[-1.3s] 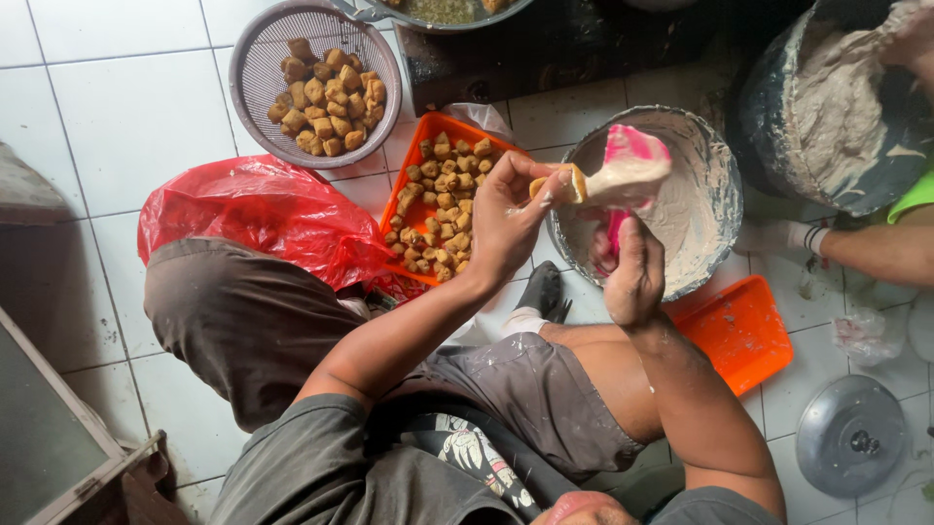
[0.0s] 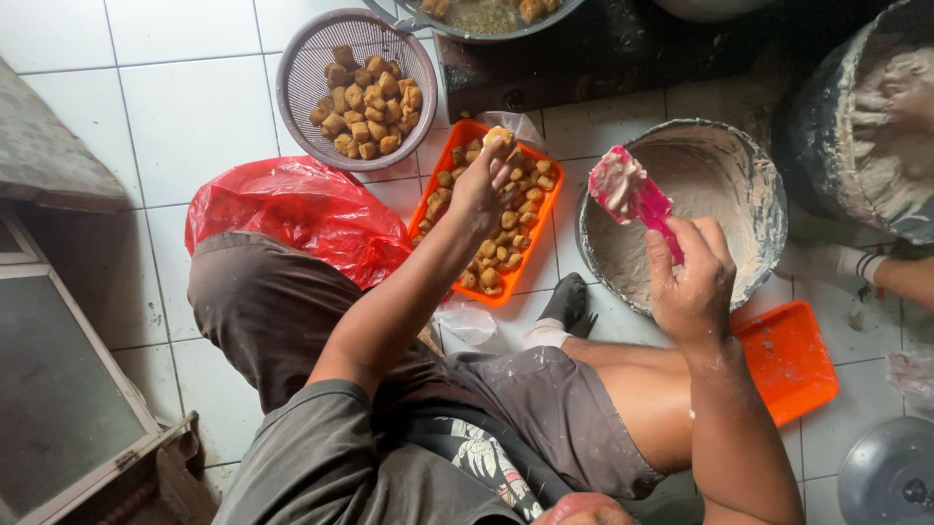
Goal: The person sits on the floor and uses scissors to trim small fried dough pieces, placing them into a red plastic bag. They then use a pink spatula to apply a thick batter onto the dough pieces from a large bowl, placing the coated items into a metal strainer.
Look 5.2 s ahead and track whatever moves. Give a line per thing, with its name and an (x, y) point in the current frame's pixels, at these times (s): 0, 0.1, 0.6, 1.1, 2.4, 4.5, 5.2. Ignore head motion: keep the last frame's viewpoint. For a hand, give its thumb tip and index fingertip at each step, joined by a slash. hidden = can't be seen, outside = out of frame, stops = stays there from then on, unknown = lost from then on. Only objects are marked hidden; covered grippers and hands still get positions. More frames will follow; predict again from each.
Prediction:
pink spatula: (636, 200) (635, 199) (759, 191) (632, 309) (686, 222) (693, 228) (730, 213)
fried dough piece: (498, 140) (482, 104) hidden hidden hidden hidden hidden
left hand: (496, 135)/(503, 133) (482, 102)/(488, 101) (479, 195)/(463, 177) (437, 261)/(443, 238) (640, 270)/(632, 257) (456, 38)/(429, 32) (436, 222)/(431, 198)
right hand: (650, 234)/(663, 221) (647, 235)/(656, 223) (745, 233)/(733, 232) (639, 312)/(630, 303) (642, 272)/(651, 268) (706, 270)/(663, 273) (704, 272)/(687, 286)

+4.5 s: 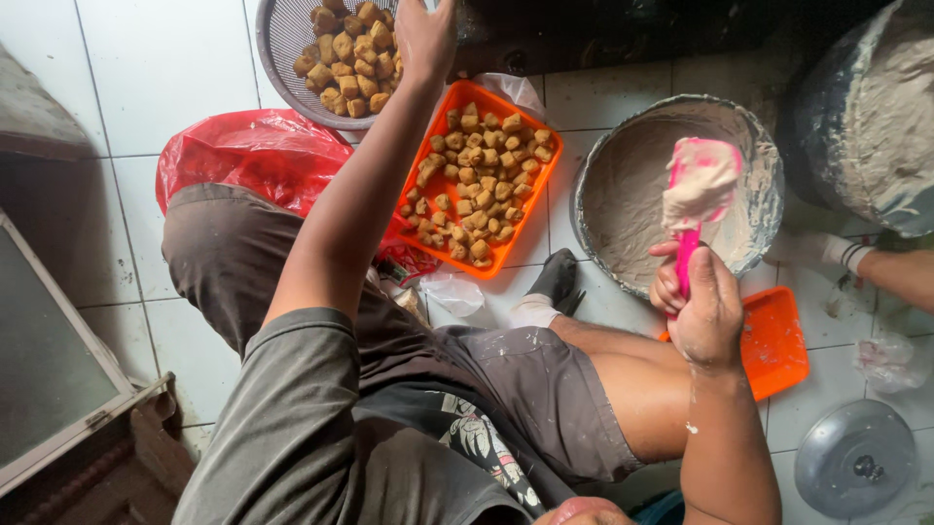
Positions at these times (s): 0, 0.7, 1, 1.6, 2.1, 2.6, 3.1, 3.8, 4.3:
pink spatula: (696, 204) (736, 191) (699, 190) (685, 180) (715, 186) (670, 187) (679, 200) (627, 202) (688, 199)
fried dough piece: hidden hidden hidden (616, 228) (628, 247) (649, 193) (628, 170) (591, 151) outside
left hand: outside (426, 186)/(422, 160) (451, 175)/(445, 161) (615, 255)/(605, 214) (617, 249)/(627, 240) (635, 219)/(638, 156) (629, 194)/(634, 155) (574, 170)/(577, 147) outside
right hand: (706, 249)/(661, 250) (704, 250)/(685, 265) (676, 247)/(660, 255) (610, 245)/(632, 231) (648, 246)/(667, 229) (677, 237)/(651, 229) (688, 236)/(699, 225) (658, 248)/(643, 242) (695, 244)/(659, 241)

